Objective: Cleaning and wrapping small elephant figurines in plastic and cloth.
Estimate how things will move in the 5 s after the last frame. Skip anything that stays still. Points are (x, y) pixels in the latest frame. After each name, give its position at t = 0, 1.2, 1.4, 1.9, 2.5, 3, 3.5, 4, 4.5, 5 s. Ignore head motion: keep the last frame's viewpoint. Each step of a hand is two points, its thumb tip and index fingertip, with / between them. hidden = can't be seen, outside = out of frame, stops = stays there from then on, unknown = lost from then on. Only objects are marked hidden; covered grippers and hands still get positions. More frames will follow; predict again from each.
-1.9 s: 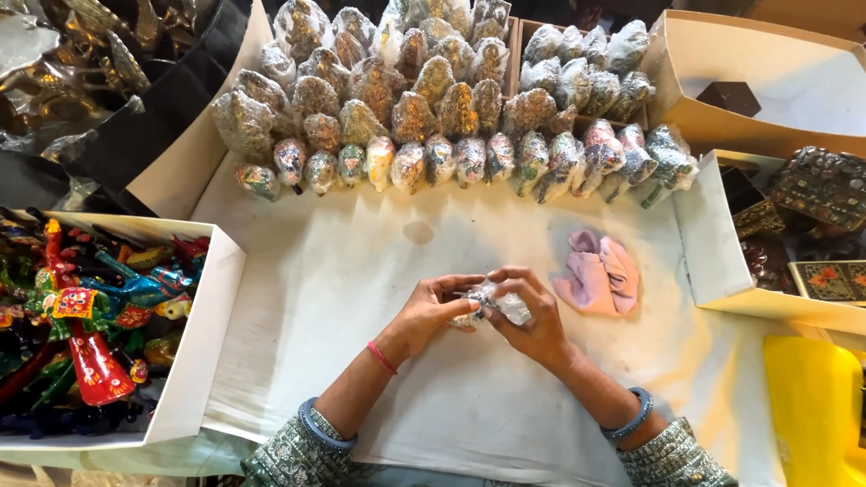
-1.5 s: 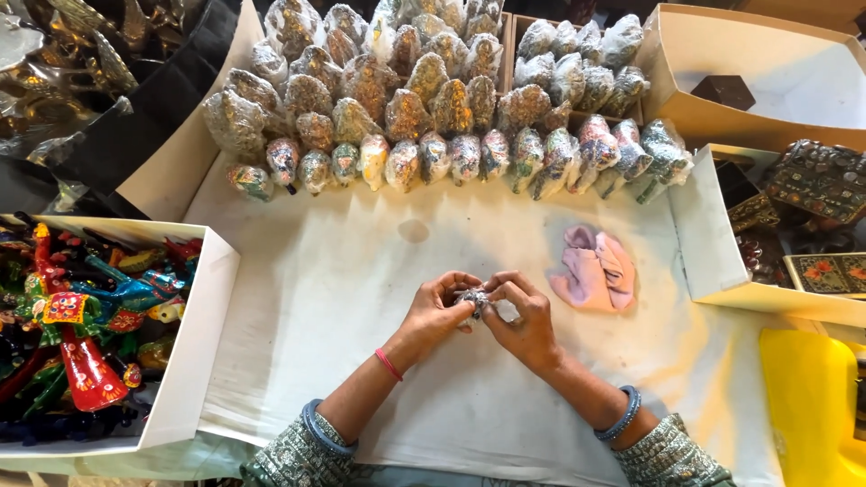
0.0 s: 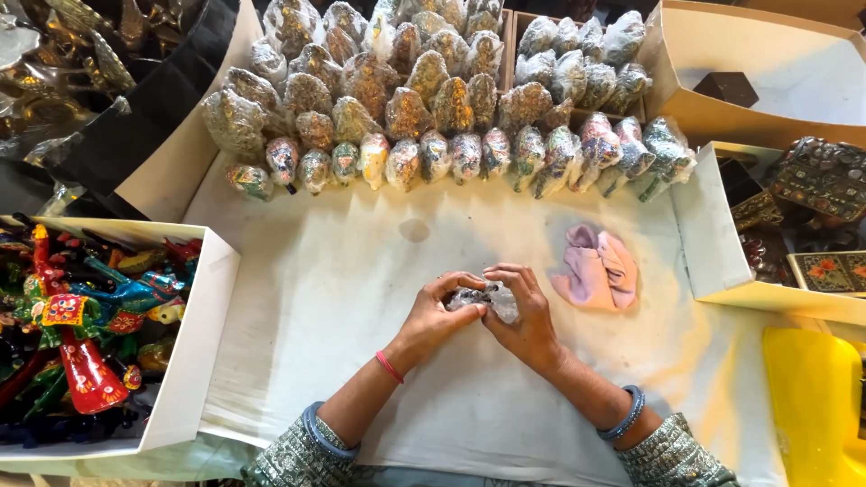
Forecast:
left hand: (481, 309)/(483, 290) (461, 303)/(467, 294) (461, 304)/(467, 296) (461, 300)/(464, 292) (460, 297)/(463, 289) (461, 303)/(466, 294) (460, 306)/(468, 300) (462, 305)/(468, 294) (464, 309)/(470, 291) (463, 308)/(477, 291)
right hand: (487, 306)/(490, 275) (484, 314)/(489, 303) (490, 305)/(497, 298) (487, 311)/(492, 303) (476, 322)/(472, 314) (490, 304)/(499, 296) (483, 306)/(483, 287) (489, 313)/(482, 303) (489, 313)/(492, 297) (497, 292)/(488, 300)

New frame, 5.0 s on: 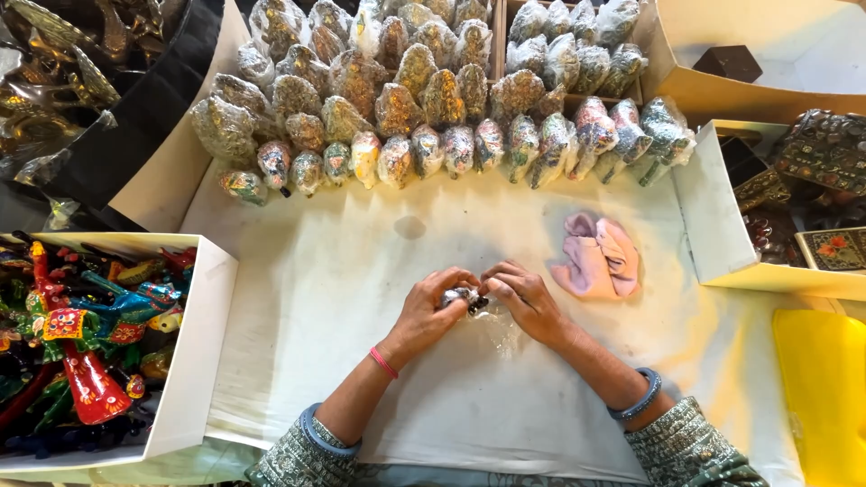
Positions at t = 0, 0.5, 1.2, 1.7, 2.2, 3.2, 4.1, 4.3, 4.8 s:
small painted elephant figurine in clear plastic wrap: (464, 298) (463, 295) (458, 292) (460, 296) (458, 292) (451, 286) (452, 282) (457, 289) (461, 291)
left hand: (460, 301)/(474, 283) (461, 301)/(468, 282) (456, 291)/(464, 285) (457, 297)/(469, 292) (455, 293)/(466, 291) (446, 286)/(458, 272) (445, 283)/(453, 277) (452, 287)/(462, 283) (455, 287)/(465, 280)
right hand: (494, 283)/(486, 292) (489, 294)/(486, 281) (484, 303)/(483, 271) (487, 292)/(482, 279) (481, 288)/(476, 276) (495, 288)/(486, 285) (492, 286)/(488, 277) (492, 281)/(488, 270) (488, 292)/(477, 277)

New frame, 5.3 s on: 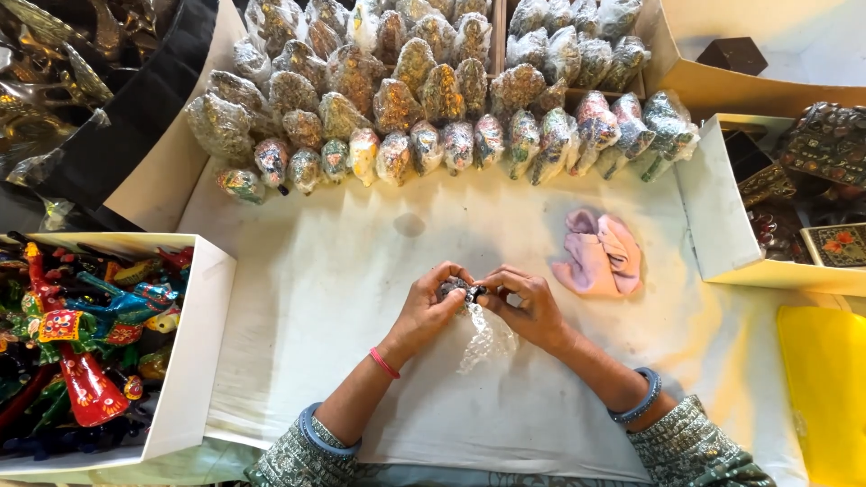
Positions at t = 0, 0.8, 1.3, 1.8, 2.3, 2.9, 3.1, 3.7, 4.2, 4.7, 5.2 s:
left hand: (462, 291)/(469, 284) (456, 285)/(458, 275) (467, 299)/(472, 277) (459, 280)/(455, 269) (460, 280)/(454, 268) (470, 293)/(464, 272) (471, 295)/(467, 274) (471, 300)/(470, 275) (471, 303)/(479, 267) stops
right hand: (481, 298)/(478, 285) (474, 298)/(476, 273) (482, 294)/(483, 286) (480, 288)/(481, 264) (482, 296)/(474, 285) (473, 298)/(483, 279) (475, 301)/(481, 283) (480, 300)/(488, 289) (487, 300)/(493, 283) (494, 288)/(503, 274) (491, 295)/(484, 275)

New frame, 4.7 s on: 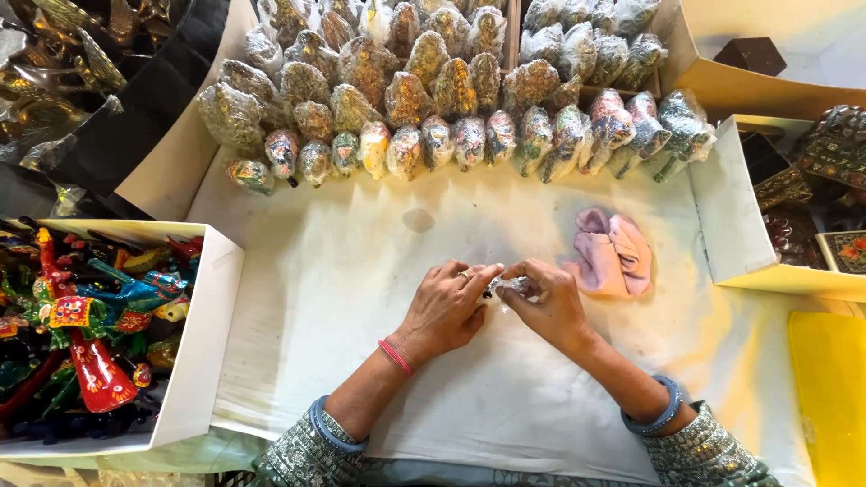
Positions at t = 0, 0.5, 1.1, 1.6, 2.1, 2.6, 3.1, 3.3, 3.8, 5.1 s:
small painted elephant figurine in clear plastic wrap: (483, 291) (479, 293) (479, 296) (483, 301) (478, 298) (480, 310) (482, 314) (481, 310) (474, 307) (478, 300)
left hand: (481, 309)/(498, 263) (481, 304)/(495, 265) (481, 314)/(489, 270) (484, 310)/(486, 250) (480, 313)/(483, 244) (479, 324)/(493, 249) (481, 327)/(503, 255) (482, 326)/(501, 254) (480, 314)/(500, 263) (470, 306)/(471, 286)
right hand: (502, 289)/(512, 274) (500, 296)/(493, 276) (494, 291)/(496, 279) (495, 285)/(490, 277) (498, 309)/(487, 289) (497, 310)/(486, 304) (494, 315)/(499, 307) (487, 315)/(487, 295) (494, 312)/(493, 304) (491, 305)/(478, 292)

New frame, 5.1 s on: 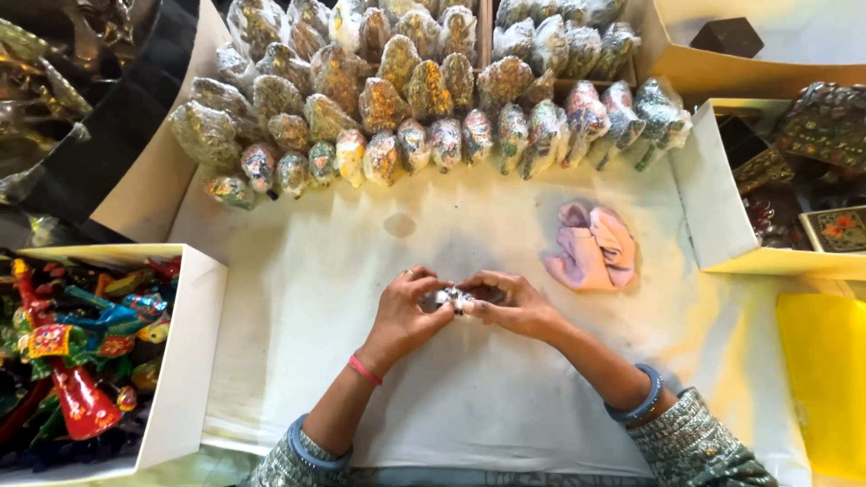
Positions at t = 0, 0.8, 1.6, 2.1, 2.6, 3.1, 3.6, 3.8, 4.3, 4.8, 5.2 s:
small painted elephant figurine in clear plastic wrap: (457, 302) (448, 303) (448, 292) stops
left hand: (449, 308)/(450, 287) (447, 313)/(453, 289) (442, 292)/(442, 281) (445, 294)/(446, 284) (436, 287)/(441, 275) (444, 297)/(439, 287) (434, 279)/(436, 276) (437, 282)/(438, 280) (444, 285)/(442, 280) (440, 279)/(444, 285) (439, 279)/(439, 283)
right hand: (470, 306)/(459, 293) (461, 308)/(463, 294) (470, 300)/(460, 283) (462, 306)/(459, 287) (465, 310)/(454, 275) (455, 319)/(452, 291) (465, 307)/(448, 273) (457, 313)/(448, 270) (455, 313)/(464, 294) (464, 298)/(457, 296) (464, 294)/(458, 294)

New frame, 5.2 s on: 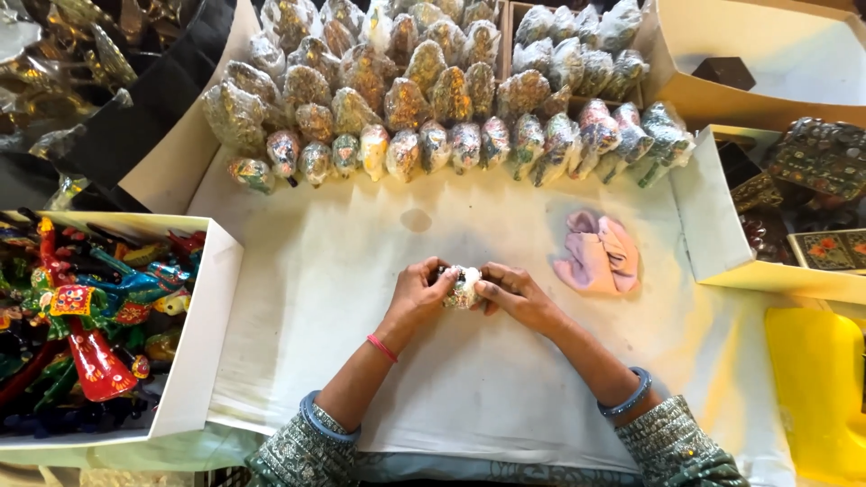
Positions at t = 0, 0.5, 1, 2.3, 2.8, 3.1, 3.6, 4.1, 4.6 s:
right hand: (479, 286)/(472, 287) (471, 292)/(476, 292) (479, 287)/(468, 267) (465, 300)/(472, 259) (468, 295)/(471, 264) (469, 294)/(476, 264) (466, 298)/(477, 269) stops

